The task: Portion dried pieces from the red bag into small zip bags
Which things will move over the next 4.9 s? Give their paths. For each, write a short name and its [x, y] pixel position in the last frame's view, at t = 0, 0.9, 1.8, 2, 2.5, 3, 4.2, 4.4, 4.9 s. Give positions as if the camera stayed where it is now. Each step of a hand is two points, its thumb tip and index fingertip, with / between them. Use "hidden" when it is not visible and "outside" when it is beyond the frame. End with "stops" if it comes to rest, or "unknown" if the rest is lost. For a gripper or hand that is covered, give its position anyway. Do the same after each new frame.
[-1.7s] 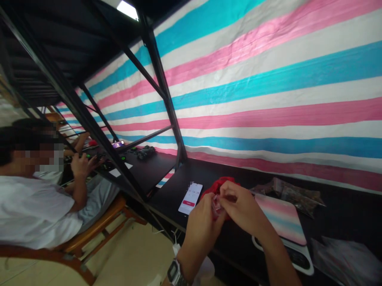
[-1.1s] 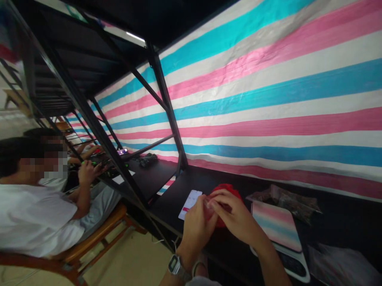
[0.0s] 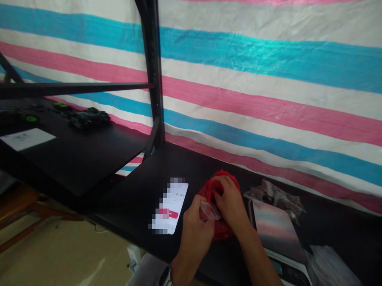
small clear zip bag: [208, 211] [193, 204] [196, 208] [198, 208] [213, 212] [215, 209] [208, 235] [206, 242] [229, 241]
small clear plastic scoop cup: hidden hidden [215, 209] [213, 208] [225, 195] [221, 198] [234, 199] [247, 197] [236, 206]
left hand: [207, 214]/[208, 210] [203, 202]/[194, 203] [200, 201]/[196, 206] [200, 200]/[198, 206] [211, 205]/[211, 199] [214, 206]/[214, 195] unknown
right hand: [217, 192]/[209, 182] [218, 204]/[212, 197] [220, 208]/[214, 208] [216, 208]/[210, 206] [230, 190]/[225, 190] [226, 201]/[221, 195] [241, 208]/[239, 196] [249, 205]/[247, 192] [238, 209]/[228, 201]

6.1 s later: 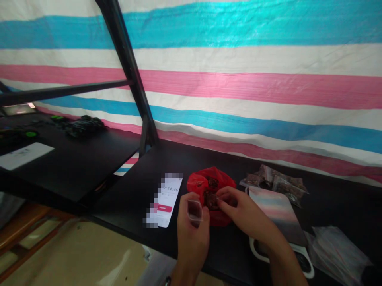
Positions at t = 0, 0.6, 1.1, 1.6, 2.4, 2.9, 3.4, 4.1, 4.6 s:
small clear zip bag: [195, 212] [203, 210] [194, 209] [189, 209] [185, 209] [201, 211] [198, 210] [190, 209] [204, 196]
small clear plastic scoop cup: [218, 199] [206, 197] [219, 190] [209, 198] [212, 198] [213, 193] [199, 200] hidden hidden
left hand: [203, 204]/[199, 199] [210, 206]/[206, 196] [198, 200]/[193, 196] [197, 202]/[192, 197] [198, 202]/[193, 199] [208, 202]/[204, 199] [207, 203]/[203, 197] [198, 203]/[186, 199] unknown
right hand: [218, 201]/[213, 198] [215, 206]/[201, 196] [222, 195]/[214, 182] [211, 201]/[200, 191] [205, 198]/[203, 190] [215, 191]/[212, 184] [207, 210]/[197, 193] [207, 206]/[201, 208] [209, 192]/[208, 194]

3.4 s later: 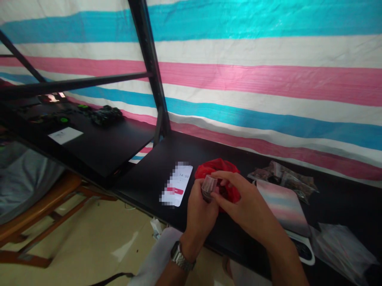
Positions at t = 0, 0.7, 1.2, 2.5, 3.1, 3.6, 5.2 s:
small clear zip bag: [207, 195] [200, 193] [213, 182] [276, 202] stops
left hand: [216, 188]/[212, 183] [208, 187]/[198, 182] unknown
right hand: [216, 192]/[209, 177] [216, 189]/[211, 191] [220, 177]/[218, 180] [293, 184]/[291, 181] [265, 163]/[257, 169] [289, 177]/[284, 180] [324, 176]/[297, 176]

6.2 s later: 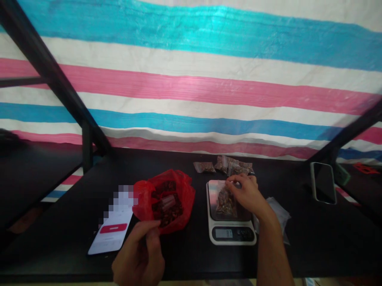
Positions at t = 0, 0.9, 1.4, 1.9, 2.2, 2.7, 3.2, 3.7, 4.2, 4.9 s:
small clear zip bag: [226, 200] [147, 272] [185, 256] [178, 248] [167, 225] [164, 218] [159, 223] [166, 226] [226, 192] [228, 191]
small clear plastic scoop cup: [169, 202] [170, 203] [177, 197] [179, 201] [178, 193] [163, 204] [174, 189] hidden hidden [170, 203]
left hand: [151, 224]/[156, 224] [154, 241]/[159, 247] [182, 243]/[184, 247] [176, 234]/[179, 241] [177, 214]/[166, 207] [171, 209]/[165, 200] [166, 209]/[160, 211] [170, 232]/[165, 215] [172, 234]/[172, 204] [171, 235]/[186, 221]
right hand: [227, 181]/[225, 183] [165, 205]/[166, 203] [177, 204]/[169, 196] [172, 204]/[169, 202] [177, 193]/[178, 186] [169, 210]/[153, 204] [171, 195]/[168, 185] [164, 220]/[158, 213] [232, 183]/[234, 179] [250, 175]/[245, 174]

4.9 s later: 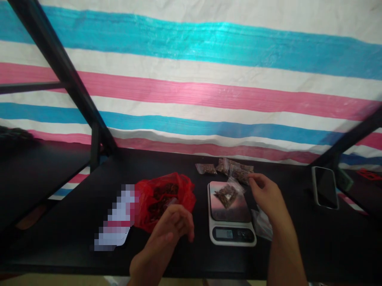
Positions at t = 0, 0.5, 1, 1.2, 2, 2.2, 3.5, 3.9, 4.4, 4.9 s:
small clear zip bag: [229, 193] [229, 193] [229, 193] [228, 194] [159, 197] [153, 199] [139, 205] [148, 196] [157, 195] [210, 186]
left hand: [173, 231]/[187, 219] [164, 229]/[182, 216] [164, 230]/[181, 219] [162, 230]/[180, 220] [161, 204]/[163, 199] [151, 202]/[152, 199] [137, 202]/[137, 202] [135, 201]/[149, 198] [155, 202]/[163, 196] [150, 205]/[155, 198]
right hand: [250, 178]/[245, 177] [244, 181]/[239, 180] [241, 180]/[237, 182] [239, 182]/[236, 184] [175, 187]/[172, 191] [169, 195]/[163, 198] [179, 189]/[172, 191] [164, 195]/[159, 199] [171, 187]/[167, 190] [221, 176]/[219, 177]

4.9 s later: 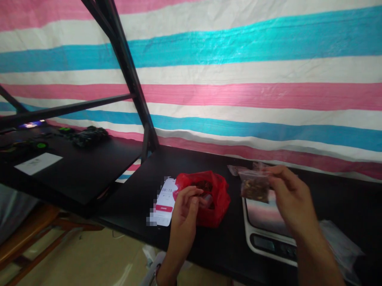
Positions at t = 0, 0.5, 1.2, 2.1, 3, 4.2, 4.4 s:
small clear zip bag: [255, 186] [286, 201] [278, 208] [278, 208] [271, 210] [229, 213] [230, 213]
left hand: [196, 194]/[196, 189] [202, 200]/[202, 199] [243, 246]/[260, 247] [236, 244]/[253, 248] [233, 232]/[244, 232] [222, 200]/[226, 202] [222, 201]/[226, 201]
right hand: [266, 177]/[264, 179] [295, 188]/[294, 194] [309, 187]/[300, 183] [285, 185]/[279, 184] [274, 189]/[271, 195] [236, 200]/[233, 188] [234, 200]/[232, 188]

